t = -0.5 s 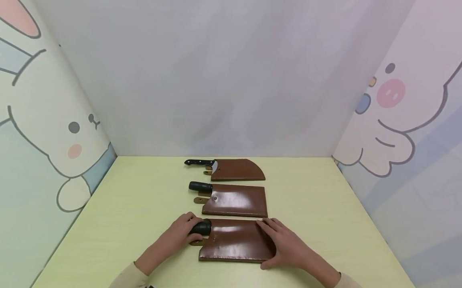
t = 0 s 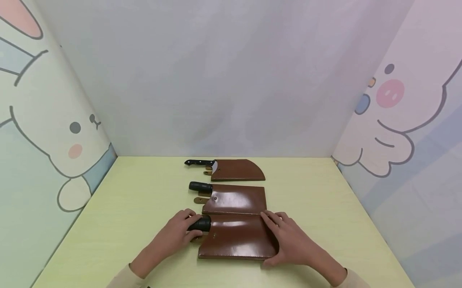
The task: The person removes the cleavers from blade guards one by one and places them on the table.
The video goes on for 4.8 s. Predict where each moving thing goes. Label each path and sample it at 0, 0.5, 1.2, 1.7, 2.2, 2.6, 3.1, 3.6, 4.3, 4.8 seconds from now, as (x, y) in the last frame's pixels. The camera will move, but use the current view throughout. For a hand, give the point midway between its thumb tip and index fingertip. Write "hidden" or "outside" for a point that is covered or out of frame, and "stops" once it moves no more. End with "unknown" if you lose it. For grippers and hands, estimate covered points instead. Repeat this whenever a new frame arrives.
large black cleaver: (202, 224) (200, 220) (198, 215) (196, 216) (199, 219) (200, 220) (200, 221) (198, 223) (193, 225) (192, 226)
large brown leather blade guard: (238, 237) (238, 232) (237, 228) (240, 229) (244, 229) (246, 228) (249, 227) (254, 228) (259, 229) (262, 230)
left hand: (201, 229) (198, 226) (194, 221) (191, 220) (187, 220) (186, 220) (183, 220) (177, 220) (169, 220) (167, 220)
right hand: (262, 241) (264, 237) (263, 233) (265, 232) (270, 232) (272, 232) (274, 232) (278, 232) (284, 233) (286, 234)

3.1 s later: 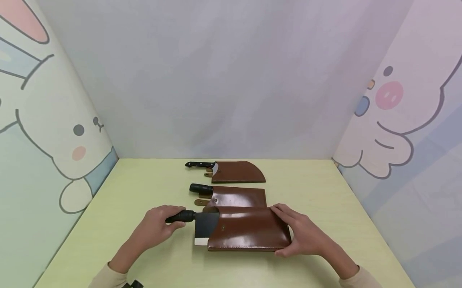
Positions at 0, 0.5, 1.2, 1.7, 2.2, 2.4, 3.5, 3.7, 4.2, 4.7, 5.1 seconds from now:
large black cleaver: (200, 222) (198, 224) (193, 227) (192, 228) (190, 227) (189, 227) (183, 240) stops
large brown leather blade guard: (249, 229) (253, 229) (259, 230) (262, 231) (267, 229) (269, 228) (279, 240) (279, 242) (276, 246) stops
left hand: (183, 221) (177, 221) (169, 221) (167, 221) (160, 222) (158, 222) (153, 235) (153, 236) (153, 237) (154, 238) (158, 231)
right hand: (274, 233) (278, 233) (284, 235) (286, 236) (292, 235) (295, 235) (306, 245) (305, 246) (301, 250) (301, 247) (297, 231)

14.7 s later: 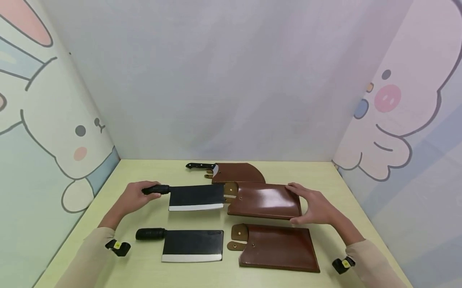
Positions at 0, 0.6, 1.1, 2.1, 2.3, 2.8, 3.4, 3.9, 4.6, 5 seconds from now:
medium black cleaver: (188, 195) (187, 200) (188, 203) stops
left hand: (157, 193) (158, 195) (161, 197) (161, 202) (161, 201) (166, 192) (181, 173) (189, 165) (192, 165) (193, 166)
right hand: (290, 206) (293, 206) (292, 207) (288, 210) (287, 210) (286, 202) (277, 184) (266, 177) (255, 178) (255, 178)

